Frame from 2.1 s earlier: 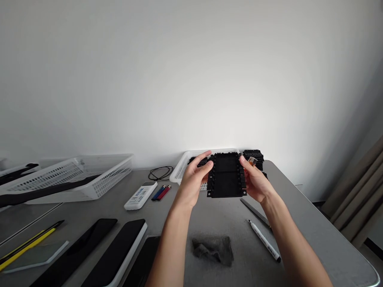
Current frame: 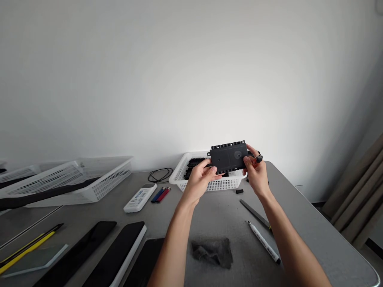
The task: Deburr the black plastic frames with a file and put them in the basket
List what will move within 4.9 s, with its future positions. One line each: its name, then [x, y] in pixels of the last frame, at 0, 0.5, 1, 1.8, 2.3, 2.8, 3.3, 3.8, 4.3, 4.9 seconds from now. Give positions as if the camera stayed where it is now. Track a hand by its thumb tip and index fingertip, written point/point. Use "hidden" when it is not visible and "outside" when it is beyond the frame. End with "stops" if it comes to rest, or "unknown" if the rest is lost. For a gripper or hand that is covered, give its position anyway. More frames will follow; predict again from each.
black plastic frame: [229, 157] [224, 154] [229, 155] [236, 160] [228, 153] [227, 155] [228, 155] [222, 153] [224, 159] [223, 161]
orange lighter: [256, 160] [255, 162] [232, 174] [229, 174] [238, 173] [242, 172] [240, 168] [259, 161] [254, 162] [247, 164]
left hand: [219, 167]/[220, 160] [218, 164]/[215, 160] [220, 166]/[219, 161] [223, 171]/[224, 166] [219, 165]/[216, 160] [218, 165]/[215, 160] [218, 166]/[216, 160] [212, 164]/[210, 157] [216, 165]/[214, 162] [210, 160]/[210, 166]
right hand: [244, 158]/[244, 145] [249, 156]/[248, 151] [230, 166]/[230, 178] [230, 174]/[231, 181] [237, 164]/[237, 175] [240, 166]/[241, 173] [240, 167]/[240, 173] [244, 159]/[249, 161] [238, 162]/[250, 168] [237, 161]/[249, 172]

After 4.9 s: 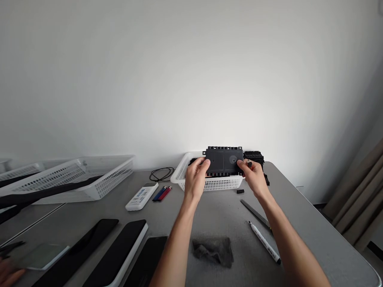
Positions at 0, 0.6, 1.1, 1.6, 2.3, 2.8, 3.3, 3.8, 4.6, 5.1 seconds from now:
black plastic frame: [224, 160] [223, 159] [229, 160] [228, 160] [216, 166] [217, 166] [213, 168] [215, 164] [223, 164] [221, 166]
orange lighter: [248, 164] [255, 162] [262, 161] [260, 161] [244, 167] [224, 214] [231, 217] stops
metal file with yellow-black handle: [263, 220] [263, 220] [263, 220] [263, 220] [263, 220] [263, 220] [266, 231] [268, 182] [246, 157] [255, 154]
left hand: [212, 160]/[211, 165] [208, 162]/[208, 162] [210, 161]/[211, 154] [212, 162]/[206, 153] [204, 165]/[200, 157] [203, 166]/[200, 156] [199, 167]/[197, 157] [202, 166]/[198, 156] [211, 165]/[208, 157] [213, 165]/[206, 157]
right hand: [238, 161]/[250, 172] [240, 159]/[246, 171] [248, 154]/[241, 158] [247, 156]/[247, 147] [241, 175]/[241, 173] [230, 218]/[223, 207] [271, 228]/[271, 227] [276, 182]/[269, 181] [237, 158]/[239, 160] [253, 152]/[251, 158]

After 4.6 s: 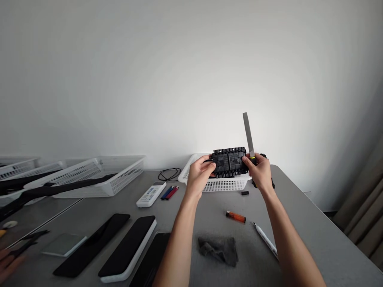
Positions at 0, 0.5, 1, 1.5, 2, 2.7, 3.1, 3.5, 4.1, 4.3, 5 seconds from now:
black plastic frame: [229, 163] [227, 165] [228, 164] [227, 164] [227, 165] [229, 165] [229, 164] [228, 165] [227, 164] [228, 164] [233, 172]
metal file with yellow-black handle: [252, 153] [260, 149] [239, 166] [240, 165] [241, 165] [247, 163] [247, 164] [251, 162] [261, 157] [257, 159] [262, 153]
left hand: [218, 163]/[215, 157] [220, 163]/[213, 156] [222, 165]/[214, 158] [221, 165]/[213, 157] [222, 164]/[214, 157] [222, 165]/[214, 157] [222, 164]/[213, 156] [221, 164]/[213, 156] [220, 164]/[212, 157] [221, 164]/[213, 157] [228, 170]/[221, 162]
right hand: [242, 157]/[244, 160] [258, 151]/[256, 158] [235, 165]/[245, 172] [238, 164]/[249, 172] [238, 164]/[249, 172] [243, 162]/[255, 172] [242, 162]/[254, 172] [246, 161]/[256, 171] [253, 157]/[262, 167] [250, 159]/[260, 169] [240, 160]/[252, 157]

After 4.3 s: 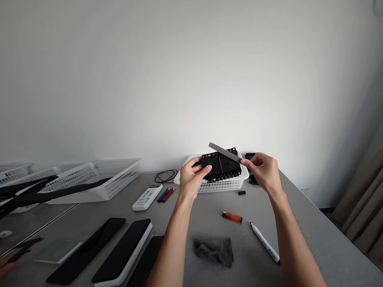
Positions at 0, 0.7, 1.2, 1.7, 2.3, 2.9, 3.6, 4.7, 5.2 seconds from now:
black plastic frame: [221, 165] [226, 173] [224, 170] [223, 174] [215, 176] [215, 174] [214, 173] [213, 171] [217, 168]
metal file with yellow-black handle: [243, 161] [249, 154] [247, 159] [250, 161] [252, 159] [224, 170] [228, 169] [240, 161] [244, 162]
left hand: [214, 165]/[206, 158] [221, 171]/[214, 163] [217, 168]/[211, 160] [217, 169]/[216, 165] [216, 173]/[214, 165] [215, 169]/[209, 158] [213, 168]/[204, 161] [209, 169]/[199, 163] [211, 167]/[205, 161]
right hand: [243, 159]/[254, 169] [232, 161]/[245, 157] [236, 161]/[241, 165] [234, 163]/[240, 170] [241, 162]/[246, 170] [222, 170]/[228, 180] [225, 167]/[229, 176] [236, 161]/[237, 171] [231, 165]/[236, 169]

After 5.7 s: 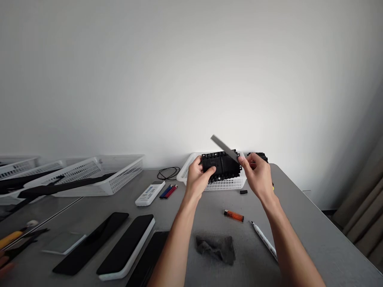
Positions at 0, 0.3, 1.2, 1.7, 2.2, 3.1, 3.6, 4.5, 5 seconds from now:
metal file with yellow-black handle: [240, 160] [230, 169] [240, 164] [248, 160] [257, 156] [248, 160] [252, 161] [247, 158] [227, 168]
left hand: [218, 167]/[213, 158] [218, 167]/[213, 159] [216, 166]/[210, 158] [216, 166]/[209, 157] [216, 167]/[210, 157] [218, 163]/[211, 156] [211, 157]/[211, 157] [220, 168]/[215, 160] [216, 165]/[213, 157]
right hand: [239, 158]/[245, 169] [229, 164]/[241, 174] [239, 160]/[252, 171] [245, 157]/[257, 169] [255, 152]/[259, 162] [239, 157]/[240, 165] [243, 156]/[242, 162] [243, 156]/[241, 168] [224, 168]/[226, 179]

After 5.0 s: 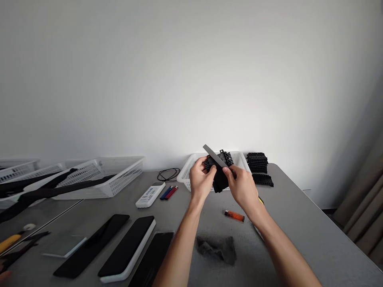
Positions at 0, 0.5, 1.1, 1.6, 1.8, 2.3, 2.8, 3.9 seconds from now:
black plastic frame: [220, 171] [216, 170] [216, 169] [218, 166] [228, 166] [229, 168] [229, 177] [223, 157]
metal file with yellow-black handle: [228, 169] [228, 169] [229, 168] [239, 161] [249, 159] [251, 160] [241, 165] [247, 162]
left hand: [217, 166]/[213, 158] [212, 165]/[209, 158] [211, 164]/[207, 157] [213, 165]/[210, 160] [224, 168]/[224, 164] [224, 170]/[229, 165] [217, 166]/[213, 171] [217, 165]/[215, 154]
right hand: [225, 169]/[227, 180] [224, 169]/[228, 182] [228, 168]/[231, 180] [234, 162]/[238, 172] [230, 165]/[243, 162] [235, 165]/[245, 161] [236, 165]/[233, 167] [243, 159]/[257, 175]

